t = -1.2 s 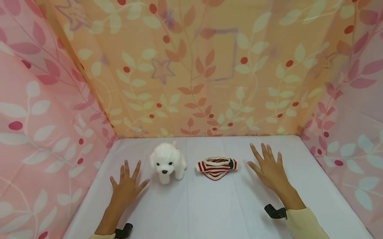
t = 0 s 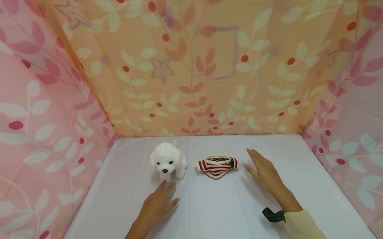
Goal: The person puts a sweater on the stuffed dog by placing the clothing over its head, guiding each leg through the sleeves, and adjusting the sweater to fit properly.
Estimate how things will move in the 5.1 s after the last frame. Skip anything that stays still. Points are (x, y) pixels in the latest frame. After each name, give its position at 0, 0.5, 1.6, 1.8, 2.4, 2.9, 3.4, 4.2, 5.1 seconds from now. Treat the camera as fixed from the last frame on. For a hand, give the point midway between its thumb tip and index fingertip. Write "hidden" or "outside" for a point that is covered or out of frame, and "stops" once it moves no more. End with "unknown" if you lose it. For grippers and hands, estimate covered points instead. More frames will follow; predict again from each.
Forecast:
red and white striped sweater: (217, 166) (217, 166) (216, 166) (217, 166) (217, 167) (218, 167) (219, 168) (212, 163) (187, 148)
left hand: (176, 194) (190, 187) (204, 162) (205, 162) (207, 163) (208, 165) (209, 164) (202, 156) (174, 141)
right hand: (246, 159) (241, 158) (229, 161) (229, 161) (229, 165) (229, 165) (229, 164) (225, 159) (200, 144)

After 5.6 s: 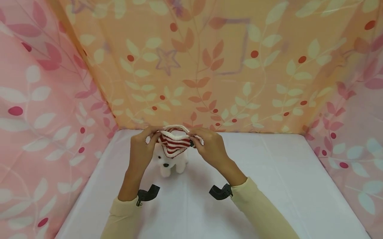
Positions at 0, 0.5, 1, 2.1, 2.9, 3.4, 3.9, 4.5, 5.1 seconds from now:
red and white striped sweater: (175, 141) (166, 141) (165, 143) (165, 144) (165, 144) (165, 144) (168, 144) (173, 143) (172, 145)
left hand: (161, 131) (151, 132) (149, 136) (134, 131) (144, 151) (149, 150) (154, 151) (159, 151) (157, 147)
right hand: (188, 137) (179, 135) (176, 137) (196, 129) (189, 153) (183, 149) (181, 150) (187, 149) (187, 148)

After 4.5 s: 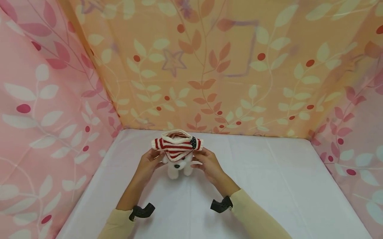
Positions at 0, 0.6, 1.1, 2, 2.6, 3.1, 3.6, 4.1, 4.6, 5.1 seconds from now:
red and white striped sweater: (177, 145) (176, 146) (176, 147) (177, 158) stops
left hand: (163, 152) (161, 148) (161, 149) (155, 158) (161, 152) (165, 155) (166, 155) (162, 158) (161, 166) (165, 167)
right hand: (191, 151) (192, 150) (192, 150) (196, 157) (193, 156) (193, 155) (193, 157) (194, 158) (189, 166) (188, 163)

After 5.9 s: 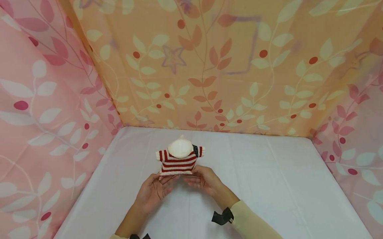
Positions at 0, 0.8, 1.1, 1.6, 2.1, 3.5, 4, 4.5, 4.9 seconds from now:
white stuffed dog: (180, 152) (178, 151) (178, 151) (178, 151) (179, 155) (182, 158) stops
red and white striped sweater: (179, 163) (178, 161) (178, 161) (178, 163) (180, 168) (184, 173) stops
left hand: (164, 171) (150, 145) (166, 139) (173, 147) (175, 153) (181, 158) (175, 155) stops
right hand: (188, 172) (202, 150) (194, 141) (183, 146) (183, 153) (186, 156) (190, 152) (193, 156) (195, 159)

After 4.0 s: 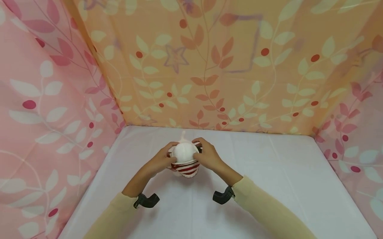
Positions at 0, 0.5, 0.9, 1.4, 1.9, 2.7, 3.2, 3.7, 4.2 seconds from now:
left hand: (178, 153) (175, 154) (177, 155) (175, 155) (175, 154) (172, 155) (176, 157) (177, 161) (178, 162)
right hand: (192, 150) (195, 155) (197, 157) (196, 157) (195, 157) (197, 159) (194, 161) (193, 162) (193, 163)

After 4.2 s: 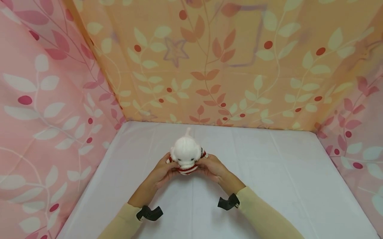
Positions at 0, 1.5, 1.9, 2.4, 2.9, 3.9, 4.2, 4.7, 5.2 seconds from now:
white stuffed dog: (186, 153) (186, 154) (187, 155) (186, 155) (191, 151) (213, 163) (214, 165) (213, 164) (211, 163)
red and white striped sweater: (187, 169) (196, 163) (197, 163) (197, 164) (194, 162) (213, 148) (214, 151) (212, 150) (205, 150)
left hand: (178, 159) (169, 155) (168, 157) (177, 159) (182, 159) (200, 166) (201, 166) (199, 159) (200, 156)
right hand: (193, 160) (201, 156) (208, 152) (197, 155) (200, 158) (221, 161) (224, 163) (225, 155) (205, 159)

